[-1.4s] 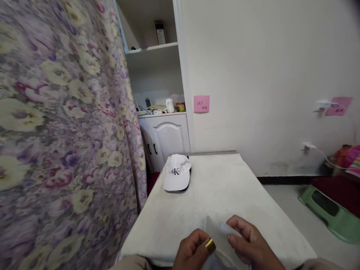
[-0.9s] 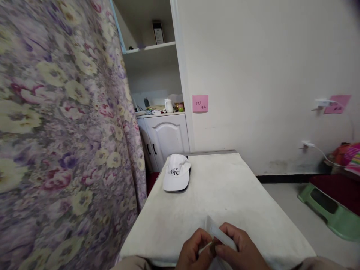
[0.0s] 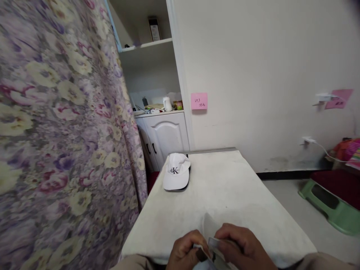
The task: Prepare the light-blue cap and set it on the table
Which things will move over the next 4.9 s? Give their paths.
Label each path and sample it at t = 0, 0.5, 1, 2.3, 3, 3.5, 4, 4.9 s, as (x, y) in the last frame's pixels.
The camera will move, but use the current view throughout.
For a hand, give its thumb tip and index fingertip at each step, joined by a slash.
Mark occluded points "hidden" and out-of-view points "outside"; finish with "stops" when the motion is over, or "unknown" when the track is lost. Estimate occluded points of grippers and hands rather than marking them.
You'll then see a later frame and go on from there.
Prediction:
left hand: (205, 248)/(207, 256) (199, 253)/(206, 258) (197, 254)/(204, 260) (209, 252)/(208, 260) (212, 250)/(208, 260) (213, 248)/(208, 258) (217, 256)/(211, 266) (218, 255)/(212, 263)
right hand: (215, 241)/(215, 254) (211, 254)/(208, 259) (206, 258)/(205, 261) (216, 257)/(222, 260) (214, 256)/(223, 260) (219, 258)/(223, 260) (220, 263)/(221, 263) (220, 250)/(225, 258)

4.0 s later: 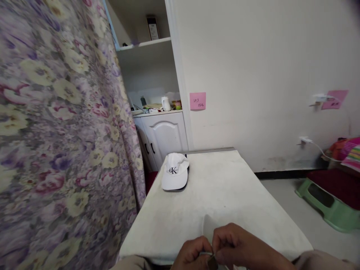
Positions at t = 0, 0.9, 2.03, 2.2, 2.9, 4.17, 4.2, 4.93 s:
light-blue baseball cap: (215, 256) (217, 257) (220, 259) (220, 259) (219, 261) (222, 263) (222, 263) outside
left hand: (216, 255)/(210, 266) (217, 255)/(211, 262) (224, 262)/outside (224, 263)/outside outside outside outside outside
right hand: (219, 263)/(219, 262) (219, 249)/(224, 257) (226, 256)/(232, 263) (223, 256)/(229, 263) (223, 262)/(227, 267) (228, 261)/outside (229, 261)/outside outside/(230, 268)

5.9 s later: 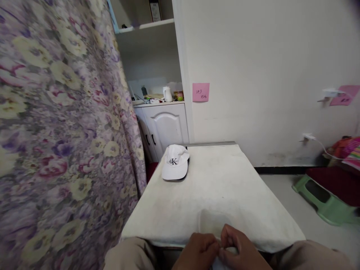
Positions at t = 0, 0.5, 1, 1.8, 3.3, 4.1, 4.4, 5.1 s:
light-blue baseball cap: (218, 255) (216, 252) (216, 252) (217, 252) (223, 248) (225, 242) (227, 244) (228, 244)
left hand: (220, 247)/(214, 259) (210, 243)/(204, 251) (211, 244)/(205, 250) (217, 247)/(207, 255) (220, 269)/(221, 235) (218, 253)/(223, 242) (221, 254)/(225, 243) (221, 256)/(226, 245)
right hand: (221, 255)/(226, 248) (219, 243)/(228, 243) (224, 261)/(219, 249) (221, 245)/(215, 240) (229, 248)/(230, 245) (228, 236)/(229, 242) (228, 236)/(231, 241) (230, 241)/(229, 245)

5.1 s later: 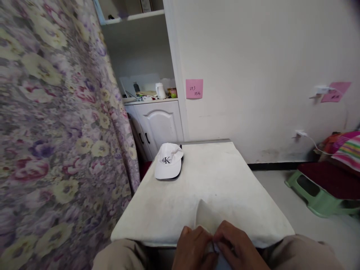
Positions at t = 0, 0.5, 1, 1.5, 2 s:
left hand: (210, 259)/(216, 246) (209, 260)/(216, 248) (212, 258)/(214, 247) (213, 269)/(216, 246) (212, 243)/(211, 253)
right hand: (219, 243)/(218, 247) (219, 244)/(221, 250) (218, 246)/(219, 250) (215, 253)/(221, 257) (220, 237)/(226, 245)

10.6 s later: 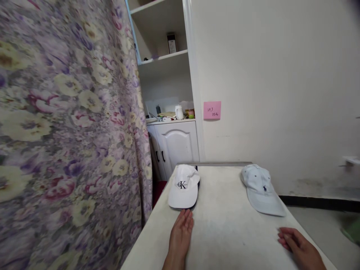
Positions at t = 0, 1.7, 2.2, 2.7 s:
white CK baseball cap: (184, 185) (250, 226) (265, 243) (275, 257)
left hand: (186, 216)/(184, 210) (239, 269)/(238, 248) (238, 263)/(235, 242) (235, 249)/(241, 243)
right hand: (283, 233)/(280, 231) (289, 233)/(273, 223) (309, 249)/(288, 231) (310, 244)/(293, 234)

